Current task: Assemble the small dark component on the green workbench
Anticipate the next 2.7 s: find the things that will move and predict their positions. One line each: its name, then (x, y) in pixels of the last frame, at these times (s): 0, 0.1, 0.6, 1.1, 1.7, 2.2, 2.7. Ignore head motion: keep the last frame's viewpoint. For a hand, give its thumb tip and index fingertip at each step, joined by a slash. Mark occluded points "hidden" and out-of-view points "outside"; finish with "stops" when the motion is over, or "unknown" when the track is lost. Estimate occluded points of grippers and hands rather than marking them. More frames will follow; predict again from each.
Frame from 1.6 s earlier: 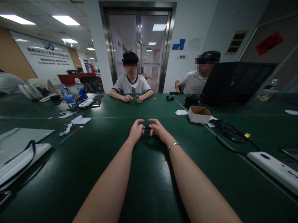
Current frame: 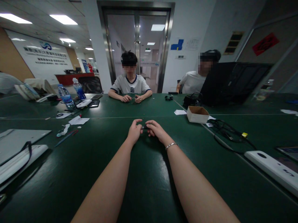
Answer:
right hand: (146, 125)/(147, 124) (146, 127)/(147, 123) (146, 126)/(146, 123) (146, 127)/(145, 124) (146, 127)/(145, 124) (146, 130)/(145, 124) (143, 131)/(144, 129)

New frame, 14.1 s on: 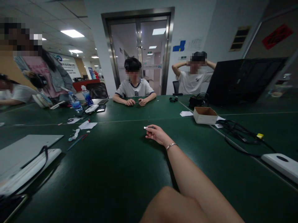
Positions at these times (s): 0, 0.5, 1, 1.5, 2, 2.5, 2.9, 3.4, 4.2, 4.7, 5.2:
right hand: (144, 128)/(146, 128) (144, 128)/(146, 128) (145, 128)/(147, 127) (144, 128)/(147, 128) (145, 126)/(149, 125) (150, 126)/(149, 123) (149, 125)/(151, 123) (150, 126)/(150, 123) (150, 122)/(151, 124) stops

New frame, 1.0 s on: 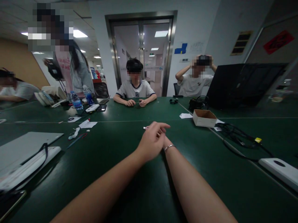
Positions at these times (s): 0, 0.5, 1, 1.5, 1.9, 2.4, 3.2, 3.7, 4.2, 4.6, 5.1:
left hand: (162, 133)/(170, 127) (140, 124)/(144, 124) (146, 127)/(148, 127) (148, 128)/(149, 127) (147, 125)/(148, 127) (146, 126)/(146, 127) (145, 125)/(147, 126) (146, 124)/(146, 128) (146, 125)/(146, 126) (148, 127)/(148, 125) (148, 127)/(148, 125)
right hand: (144, 128)/(146, 128) (143, 128)/(146, 128) (145, 127)/(148, 126) (149, 126)/(148, 124) (149, 126)/(150, 124) (149, 127)/(149, 124) (149, 123)/(151, 125) stops

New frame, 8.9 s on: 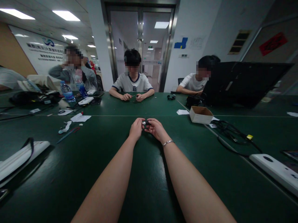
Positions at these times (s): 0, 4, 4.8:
left hand: (141, 120)/(145, 121) (126, 97)/(126, 95) (141, 121)/(142, 120)

